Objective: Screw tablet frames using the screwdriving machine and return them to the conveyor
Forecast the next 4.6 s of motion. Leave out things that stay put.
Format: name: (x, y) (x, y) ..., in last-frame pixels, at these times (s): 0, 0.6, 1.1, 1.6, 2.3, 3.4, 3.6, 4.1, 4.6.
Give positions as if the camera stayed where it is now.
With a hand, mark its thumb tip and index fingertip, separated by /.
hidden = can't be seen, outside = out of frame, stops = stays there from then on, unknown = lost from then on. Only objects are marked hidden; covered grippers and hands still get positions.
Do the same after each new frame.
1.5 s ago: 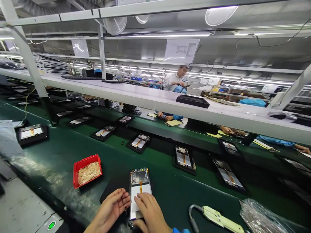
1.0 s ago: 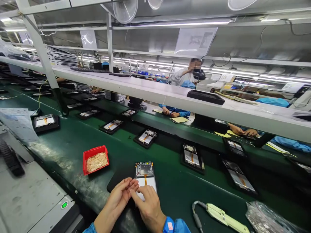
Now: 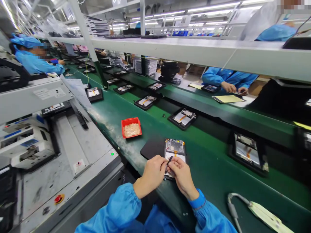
open tablet frame with orange ribbon: (175, 157) (175, 157) (175, 157) (175, 157) (175, 157) (175, 157) (175, 160) (145, 161) (29, 204)
open tablet frame with orange ribbon: (53, 107) (53, 107) (53, 107) (53, 107) (53, 107) (53, 107) (53, 107) (53, 107) (52, 144)
small black wired component: (170, 159) (168, 164) (165, 164) (186, 166) (179, 177) (184, 179) (184, 179) hidden hidden
left hand: (165, 162)/(169, 164) (163, 165)/(166, 169) (160, 166)/(163, 170) (134, 133)/(134, 134) (143, 153)/(147, 154) (161, 178)/(164, 172) (166, 173)/(163, 171) (131, 179)/(133, 181) outside
right hand: (168, 163)/(170, 162) (166, 167)/(168, 164) (164, 170)/(165, 165) (180, 168)/(182, 168) (183, 185)/(177, 181) (195, 183)/(188, 175) (193, 183)/(186, 176) (166, 165)/(164, 159) (52, 150)/(50, 144)

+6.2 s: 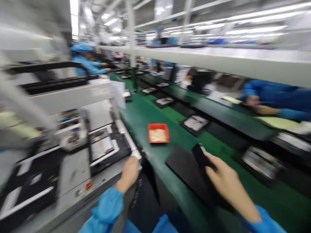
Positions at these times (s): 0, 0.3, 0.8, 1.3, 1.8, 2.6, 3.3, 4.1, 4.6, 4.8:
open tablet frame with orange ribbon: (207, 167) (214, 175) (211, 193) (236, 194) outside stops
open tablet frame with orange ribbon: (260, 163) (260, 163) (272, 172) (289, 173) outside (206, 186) (207, 183) stops
small black wired component: hidden hidden hidden hidden hidden (188, 187) (207, 184) (206, 190) (211, 193) (218, 195)
left hand: (134, 167)/(138, 163) (149, 172)/(148, 169) (202, 200)/(188, 181) (212, 183)/(203, 172) (299, 182)/(268, 157) (198, 179)/(196, 179) (196, 185)/(199, 188) (200, 192)/(203, 198) (186, 174)/(187, 178) (160, 138)/(158, 140)
right hand: (207, 166)/(203, 153) (209, 184)/(205, 162) (271, 180)/(275, 174) (303, 185)/(291, 171) outside (208, 208)/(206, 196) (209, 188)/(204, 185) (207, 194)/(203, 194) (212, 195)/(207, 197) (219, 198)/(217, 199)

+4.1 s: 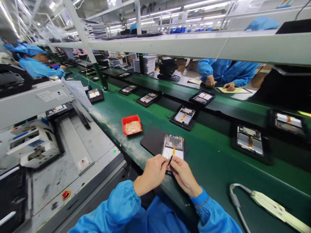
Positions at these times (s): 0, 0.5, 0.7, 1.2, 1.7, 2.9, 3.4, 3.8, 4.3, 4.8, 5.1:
open tablet frame with orange ribbon: (57, 109) (57, 109) (57, 109) (57, 109) (57, 109) (57, 109) (57, 109) (6, 137) (88, 115) (153, 132) (176, 147)
open tablet frame with orange ribbon: (173, 153) (173, 153) (173, 153) (173, 153) (173, 153) (138, 152) (26, 206) (34, 176) (66, 144) (66, 149) (66, 149)
small black wired component: (171, 159) (174, 160) (181, 160) (175, 169) (179, 172) hidden hidden hidden hidden hidden hidden
left hand: (166, 162)/(170, 166) (156, 152)/(158, 154) (132, 128)/(132, 130) (134, 133)/(137, 132) (162, 178)/(169, 173) (128, 166)/(130, 169) outside/(26, 232) (25, 198)/(34, 201) (64, 152)/(64, 157) (101, 167)/(107, 158) (116, 160)/(119, 155)
right hand: (170, 161)/(170, 163) (174, 160)/(172, 164) (181, 161)/(181, 164) (176, 176)/(172, 174) (176, 178)/(170, 172) (158, 162)/(156, 150) (56, 153)/(54, 143) (62, 130)/(65, 129) (96, 109)/(99, 102) (143, 120)/(144, 113) (176, 145)/(170, 134)

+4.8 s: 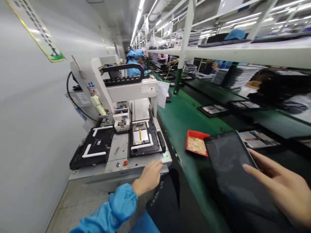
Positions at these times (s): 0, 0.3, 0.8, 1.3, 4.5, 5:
open tablet frame with orange ribbon: (238, 178) outside (236, 222) hidden hidden hidden
open tablet frame with orange ribbon: (255, 138) (255, 138) (255, 138) outside hidden hidden
left hand: (157, 168)/(164, 163) (170, 170)/(173, 167) outside/(221, 217) unknown
right hand: (248, 163)/(247, 150) outside/(288, 211) outside outside unknown

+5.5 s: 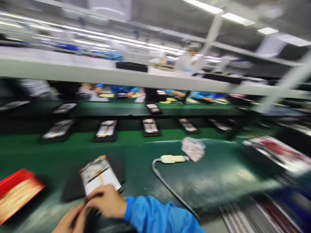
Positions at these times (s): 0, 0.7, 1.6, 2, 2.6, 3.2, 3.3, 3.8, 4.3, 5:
open tablet frame with orange ribbon: (101, 180) (80, 179) stops
small black wired component: hidden (84, 191) (81, 195) (80, 195) (76, 199) (74, 197) (75, 197) (76, 193) (100, 177) (104, 189)
right hand: (82, 204)/(83, 202) (80, 196)/(83, 191) (77, 200)/(81, 196) (77, 200)/(80, 197) (76, 201)/(77, 201) (74, 200)/(77, 199) (75, 200)/(77, 199) (74, 196)/(78, 193) (104, 179)/(105, 178) (110, 193)/(102, 196)

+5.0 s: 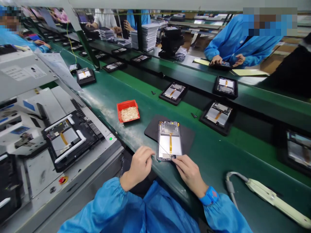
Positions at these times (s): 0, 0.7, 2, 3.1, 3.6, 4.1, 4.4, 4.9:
open tablet frame with orange ribbon: (62, 137) (62, 137) (55, 131) (68, 118) (112, 102) (183, 133) (180, 134) hidden
open tablet frame with orange ribbon: (170, 140) (170, 140) (27, 189) (56, 142) (71, 133) (71, 133) hidden hidden
left hand: (149, 155)/(157, 155) (160, 167)/(168, 161) (17, 218)/(29, 210) (37, 158)/(46, 159) (51, 151)/(57, 145) (111, 149)/(115, 142) (124, 146)/(124, 142) unknown
right hand: (177, 164)/(170, 160) (185, 166)/(176, 159) (47, 138)/(44, 128) (71, 108)/(70, 103) (112, 90)/(113, 78) (183, 129)/(178, 113) (182, 142)/(174, 123) (262, 146)/(263, 134)

